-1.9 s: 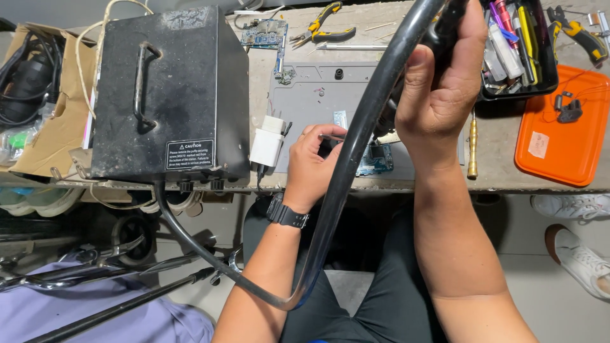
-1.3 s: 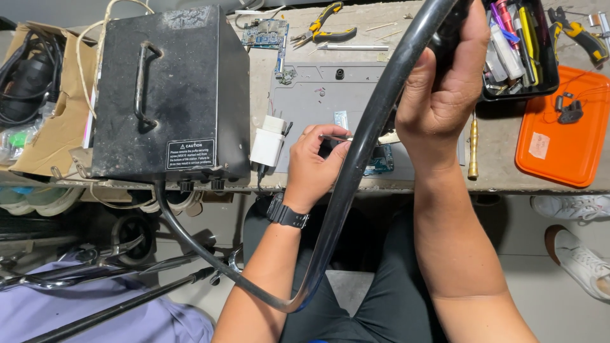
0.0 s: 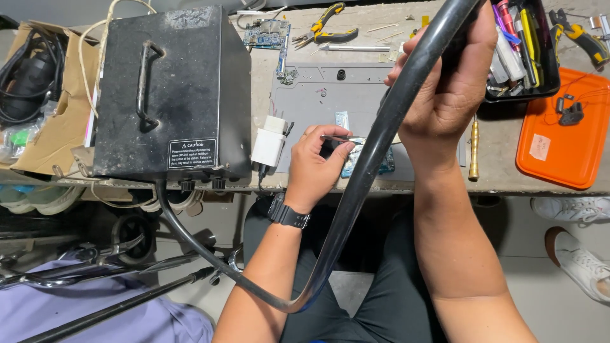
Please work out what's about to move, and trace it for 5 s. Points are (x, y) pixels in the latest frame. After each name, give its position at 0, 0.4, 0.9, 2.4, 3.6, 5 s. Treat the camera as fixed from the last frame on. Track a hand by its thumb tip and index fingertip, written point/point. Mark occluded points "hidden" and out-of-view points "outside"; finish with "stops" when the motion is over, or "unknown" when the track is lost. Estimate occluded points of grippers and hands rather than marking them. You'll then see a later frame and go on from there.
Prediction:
black hot air gun with hose: (437, 59) (430, 56) (435, 60) (429, 61) (444, 64) (414, 74)
right hand: (434, 44)/outside (422, 58)/outside (435, 46)/outside (430, 50)/outside (442, 50)/outside (430, 52)/outside

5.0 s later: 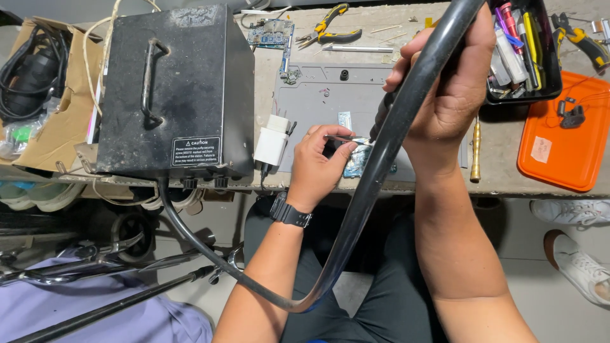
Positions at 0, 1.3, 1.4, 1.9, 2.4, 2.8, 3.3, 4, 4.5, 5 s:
black hot air gun with hose: (419, 74) (424, 75) (433, 70) (432, 70) (424, 82) (441, 72) (436, 73) (424, 81) (423, 73) (183, 106)
dark tweezers: (345, 139) (345, 140) (345, 140) (345, 140) (346, 140) (346, 140) (346, 140) (347, 139) (329, 129) hidden
left hand: (352, 144)/(350, 137) (352, 145)/(351, 137) (352, 144)/(350, 136) (352, 144)/(351, 136) (352, 144)/(350, 136) (352, 144)/(351, 137) (353, 144)/(350, 137) (353, 143)/(351, 136) (338, 134)/(333, 126) (315, 133)/(307, 126)
right hand: (435, 53)/outside (438, 48)/outside (442, 46)/outside (442, 46)/outside (443, 44)/outside (446, 46)/outside (447, 44)/outside (451, 45)/outside (440, 29)/outside (139, 150)/(63, 148)

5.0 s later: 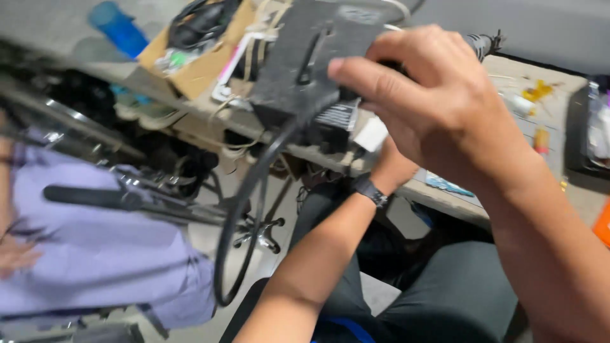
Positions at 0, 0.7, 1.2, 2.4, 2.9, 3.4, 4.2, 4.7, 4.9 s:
black hot air gun with hose: (405, 69) (242, 51) (236, 60) (231, 86) stops
dark tweezers: hidden hidden hidden (404, 148) (423, 125) (434, 133) (438, 136) (439, 124) (440, 125)
small black chip: hidden hidden hidden hidden (458, 143) (468, 154) (471, 158) (463, 121) (465, 126)
amber flux syringe with plunger rod: hidden hidden hidden (519, 150) (519, 150) (519, 150) (546, 159) (556, 157) (556, 157)
left hand: (408, 141)/(401, 134) (318, 159)/(312, 153) (394, 148)/(386, 139) (417, 155)/(412, 148) (433, 130)/(427, 125) (443, 139)/(436, 133) (448, 142)/(441, 136) (437, 121)/(430, 127) (438, 123)/(429, 130)
right hand: (363, 88)/(340, 66) (235, 113)/(206, 121) (223, 128)/(215, 134) (489, 150)/(493, 134) (542, 170)/(535, 166) (538, 191)/(546, 183) (547, 189)/(557, 183) (514, 169)/(514, 165) (512, 168)/(512, 165)

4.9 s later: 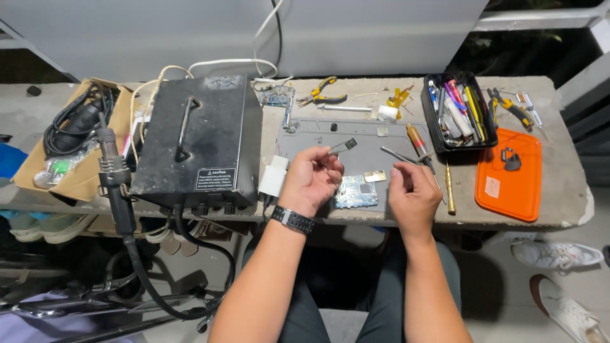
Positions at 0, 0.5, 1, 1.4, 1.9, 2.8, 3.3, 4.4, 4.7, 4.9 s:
left hand: (328, 149)/(325, 156) (332, 148)/(326, 155) (331, 149)/(326, 156) (330, 150)/(326, 156) (328, 153)/(324, 160) (326, 155)/(322, 161) (327, 154)/(323, 160) (310, 101)/(307, 107) (308, 105)/(305, 110) (304, 103)/(302, 107)

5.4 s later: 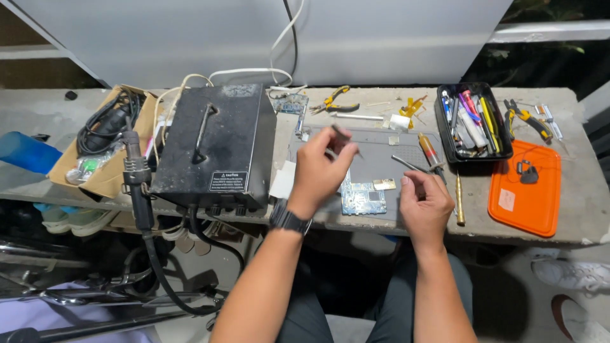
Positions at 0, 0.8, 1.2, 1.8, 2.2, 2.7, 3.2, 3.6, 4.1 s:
dark tweezers: (345, 139) (325, 184) (319, 184) stops
left hand: (353, 144)/(346, 142) (334, 186)/(328, 181) (327, 185)/(321, 179) (329, 185)/(322, 179) (329, 185)/(322, 179) (329, 186)/(323, 180) (330, 187)/(323, 178) (324, 187)/(321, 180) (324, 185)/(321, 179)
right hand: (409, 177)/(406, 174) (402, 189)/(393, 178) (400, 190)/(390, 176) (396, 190)/(389, 172) (403, 175)/(400, 166) (420, 174)/(416, 169) (407, 176)/(402, 172) (407, 174)/(402, 172) (408, 176)/(406, 177)

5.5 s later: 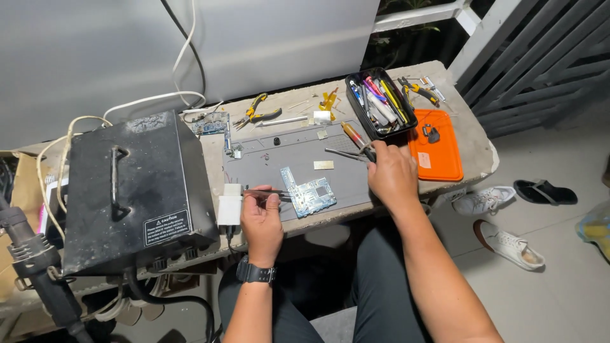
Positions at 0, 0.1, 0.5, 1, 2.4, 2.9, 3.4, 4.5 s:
amber flux syringe with plunger rod: (360, 144) (360, 143) (358, 130) (356, 138) (334, 162) (330, 148) (304, 173) (296, 176)
left hand: (272, 194)/(268, 188) (272, 194)/(267, 189) (271, 195)/(267, 190) (265, 194)/(267, 191) stops
right hand: (373, 165)/(374, 147) (374, 163)/(374, 147) (375, 153)/(376, 142) (366, 155)/(364, 136) (346, 175)/(336, 153) (333, 135)/(323, 141) (298, 162)/(293, 167) (290, 166)/(287, 174)

